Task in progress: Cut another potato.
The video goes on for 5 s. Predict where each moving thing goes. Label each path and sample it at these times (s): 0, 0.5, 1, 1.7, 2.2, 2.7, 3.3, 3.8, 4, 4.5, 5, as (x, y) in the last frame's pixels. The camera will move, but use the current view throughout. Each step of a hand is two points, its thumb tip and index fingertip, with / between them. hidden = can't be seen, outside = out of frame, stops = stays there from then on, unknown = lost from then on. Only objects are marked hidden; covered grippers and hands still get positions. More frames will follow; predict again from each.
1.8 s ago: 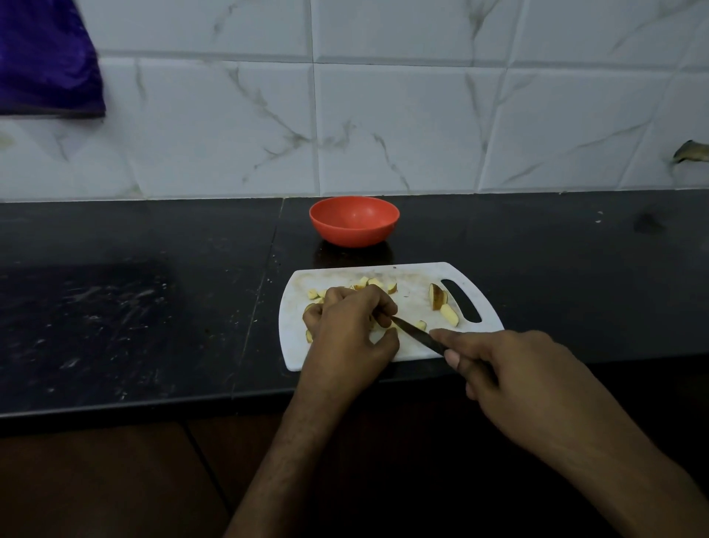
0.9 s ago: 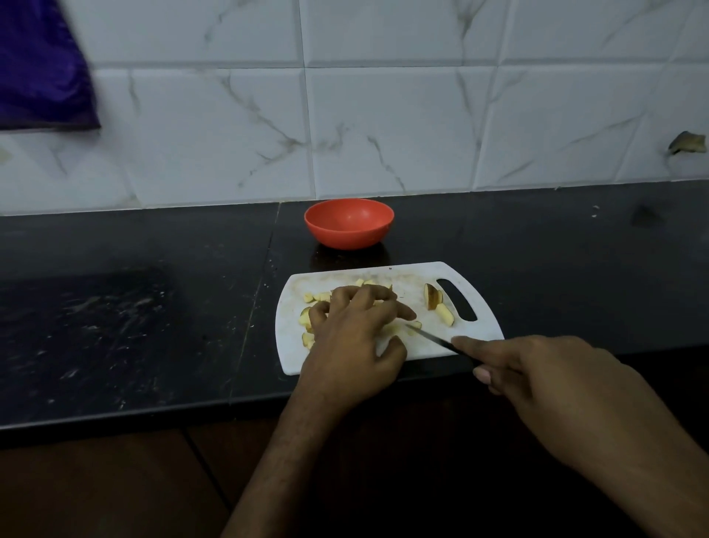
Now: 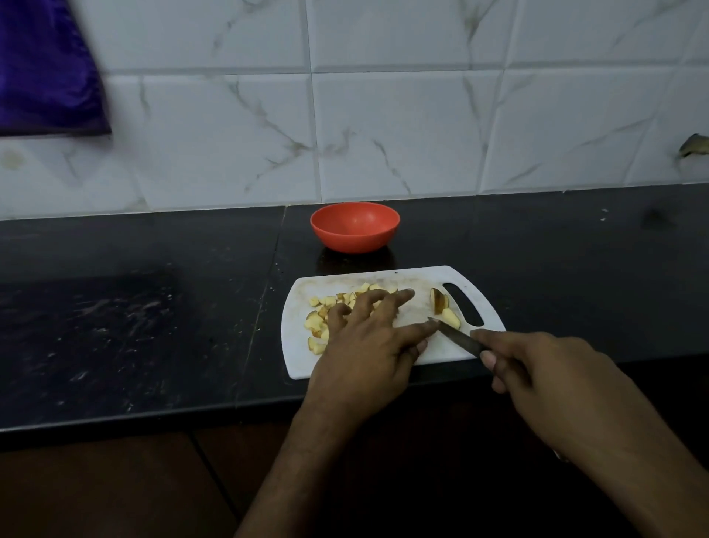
small knife with black handle: (471, 345) (486, 339) (506, 339) (478, 342) (456, 345) (458, 352) (468, 348) (467, 278) stops
pale potato strip: (450, 317) (454, 319) (457, 320) (423, 326) (419, 325) hidden hidden hidden hidden hidden hidden
left hand: (423, 338)/(436, 313) (433, 339)/(432, 308) (451, 346)/(428, 283) (418, 322)/(426, 295) (416, 316)/(419, 301) (427, 333)/(458, 306) (401, 305)/(393, 289) (439, 321)/(420, 266) (442, 322)/(418, 271) (435, 298)/(445, 286) (424, 300)/(440, 272)
right hand: (482, 336)/(460, 310) (499, 340)/(477, 313) (521, 338)/(499, 318) (489, 346)/(466, 317) (464, 346)/(440, 317) (466, 360)/(446, 329) (481, 355)/(461, 321) (481, 290)/(470, 260) (480, 278)/(473, 254) (477, 281)/(468, 260) (479, 281)/(468, 260)

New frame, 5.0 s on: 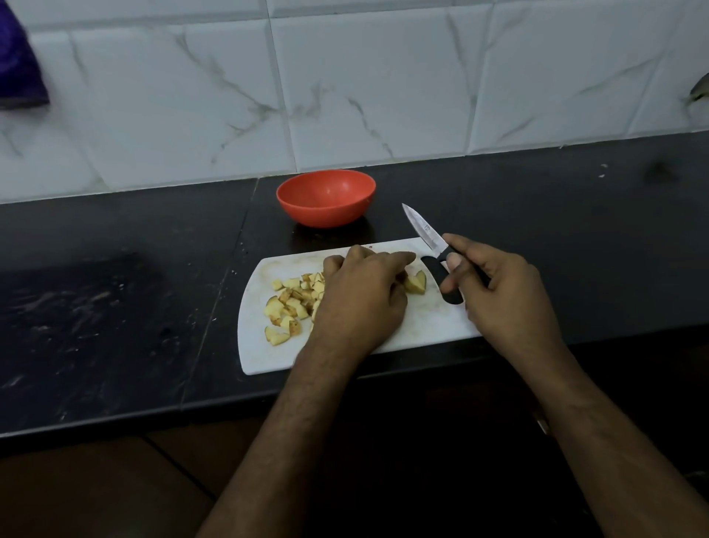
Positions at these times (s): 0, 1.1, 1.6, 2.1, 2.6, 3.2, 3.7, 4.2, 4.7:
small knife with black handle: (440, 247) (443, 250) (441, 253) (439, 252) (438, 330) (433, 333) (457, 341) (438, 349) (412, 330)
potato slice with brown skin: (407, 284) (410, 320) (399, 311) (406, 311) (405, 312) (401, 313) (400, 312) (383, 308) (374, 309)
left hand: (397, 278)/(414, 245) (406, 320)/(418, 293) (405, 304)/(404, 288) (411, 309)/(399, 294) (403, 311)/(401, 293) (401, 312)/(399, 289) (401, 306)/(397, 281) (385, 307)/(387, 282) (381, 307)/(375, 271)
right hand: (455, 254)/(444, 230) (455, 255)/(451, 232) (454, 256)/(448, 234) (451, 258)/(445, 236) (449, 344)/(435, 304) (439, 322)/(409, 296) (475, 354)/(443, 324) (448, 356)/(418, 324) (436, 354)/(392, 295)

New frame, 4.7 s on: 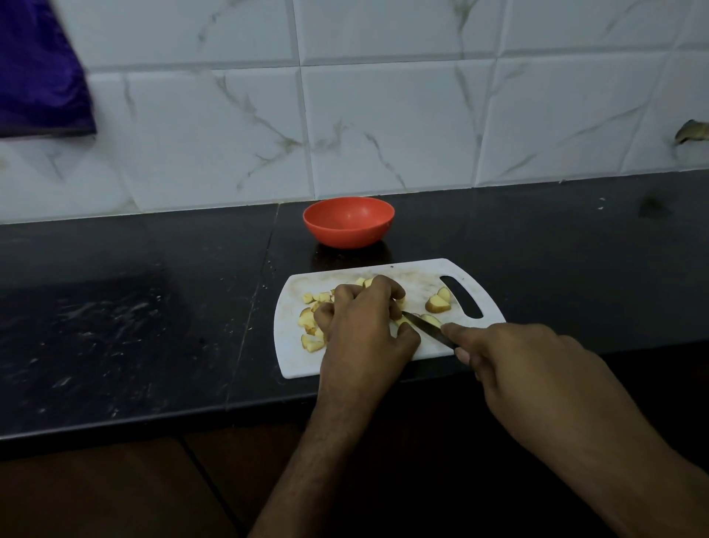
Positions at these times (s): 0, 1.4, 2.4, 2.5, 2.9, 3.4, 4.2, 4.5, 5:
small knife with black handle: (443, 337) (466, 343) (441, 331) (441, 333) (454, 331) (457, 336) (473, 320) (464, 328) (476, 329)
thick potato wedge with brown skin: (438, 304) (438, 304) (438, 304) (438, 304) (438, 304) (438, 304) (440, 311) (438, 325) (432, 329)
left hand: (409, 318)/(405, 285) (426, 316)/(418, 308) (424, 312)/(417, 305) (419, 310)/(410, 306) (438, 333)/(447, 271) (402, 310)/(406, 298) (438, 320)/(423, 259) (437, 324)/(430, 266) (432, 327)/(441, 295)
right hand: (466, 359)/(423, 305) (476, 338)/(454, 304) (450, 335)/(437, 322) (445, 355)/(430, 305) (461, 329)/(437, 295) (472, 331)/(446, 295) (496, 325)/(470, 302) (471, 321)/(447, 297) (483, 324)/(463, 296)

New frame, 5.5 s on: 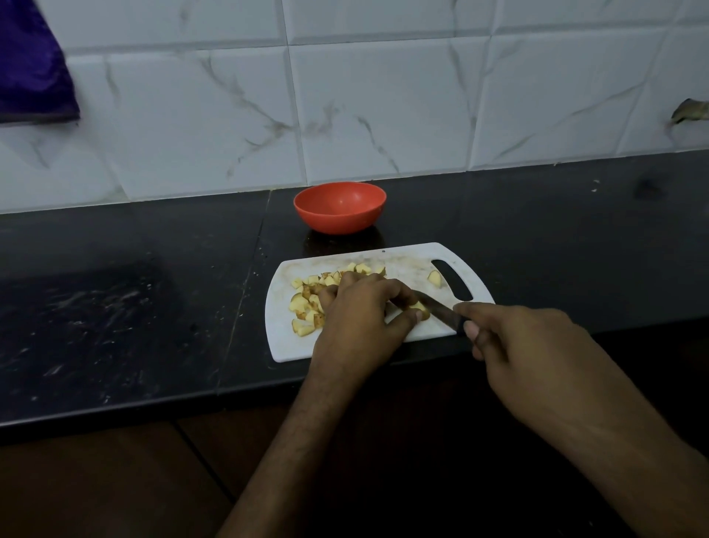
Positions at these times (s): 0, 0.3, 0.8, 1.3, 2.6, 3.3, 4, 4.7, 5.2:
small knife with black handle: (455, 321) (450, 318) (437, 312) (458, 342) (424, 313) (441, 320) (464, 307) (454, 327) (463, 322)
thick potato wedge with brown skin: (419, 311) (420, 312) (418, 312) (409, 307) (401, 307) (406, 303) hidden hidden hidden
left hand: (425, 304)/(416, 295) (423, 302)/(418, 291) (419, 301)/(419, 289) (415, 301)/(409, 285) (402, 298)/(409, 285) (417, 313)/(425, 268) (389, 288)/(387, 290) (413, 300)/(409, 280) (411, 295)/(399, 284)
right hand: (467, 312)/(444, 309) (463, 310)/(447, 320) (440, 304)/(421, 302) (470, 339)/(453, 333) (426, 303)/(410, 297) (448, 318)/(425, 300) (473, 308)/(457, 284) (465, 326)/(442, 307) (473, 319)/(455, 299)

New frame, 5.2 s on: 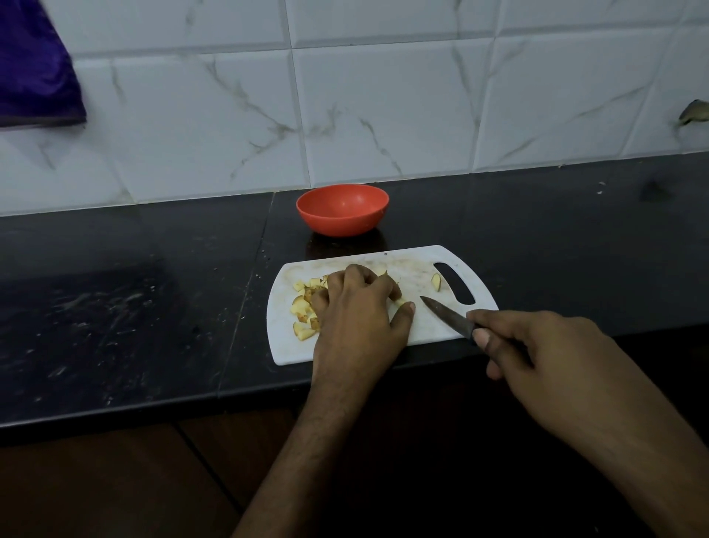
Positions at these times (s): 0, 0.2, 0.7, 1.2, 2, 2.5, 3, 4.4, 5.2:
small knife with black handle: (464, 326) (465, 327) (444, 328) (438, 326) (453, 336) (469, 299) (468, 296) (447, 327) (431, 340)
small potato wedge: (435, 283) (435, 283) (435, 283) (435, 283) (435, 283) (435, 283) (426, 286) (406, 310) (403, 310)
left hand: (413, 299)/(400, 287) (400, 303)/(418, 285) (404, 301)/(401, 296) (403, 301)/(400, 296) (393, 293)/(390, 283) (412, 300)/(389, 264) (413, 302)/(401, 269) (404, 305)/(403, 298) (392, 302)/(396, 297)
right hand: (474, 323)/(456, 303) (475, 325)/(454, 303) (448, 326)/(428, 310) (450, 330)/(434, 325) (467, 340)/(443, 302) (487, 307)/(472, 299) (486, 296)/(471, 295) (457, 323)/(434, 305) (441, 354)/(423, 320)

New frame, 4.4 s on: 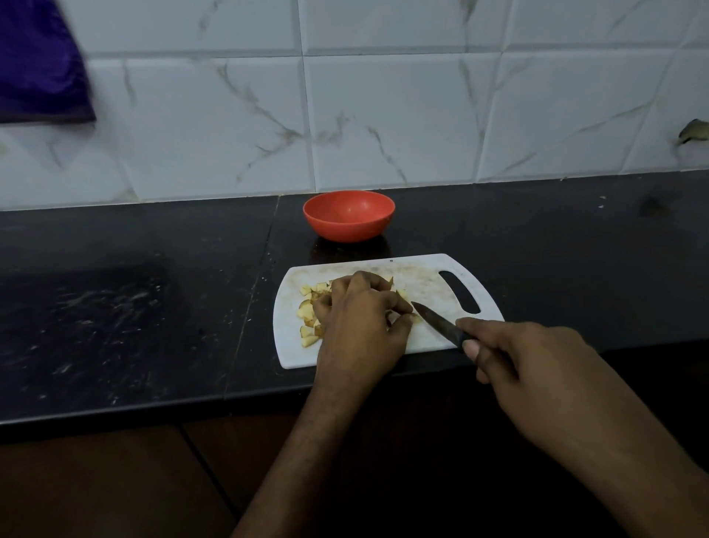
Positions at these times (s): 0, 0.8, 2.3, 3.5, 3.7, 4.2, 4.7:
small knife with black handle: (455, 335) (438, 348) (451, 342) (478, 321) (475, 329) (471, 324) (471, 318)
small potato wedge: (412, 317) (410, 317) (432, 303) (432, 303) (434, 302) hidden hidden
left hand: (411, 313)/(409, 305) (399, 309)/(403, 304) (407, 314)/(403, 312) (426, 313)/(425, 298) (425, 311)/(415, 299) (427, 305)/(415, 294) (424, 307)/(423, 299)
right hand: (466, 332)/(443, 313) (449, 362)/(431, 328) (462, 347)/(442, 324) (489, 326)/(471, 312) (494, 330)/(477, 322) (484, 323)/(457, 303) (485, 309)/(452, 302)

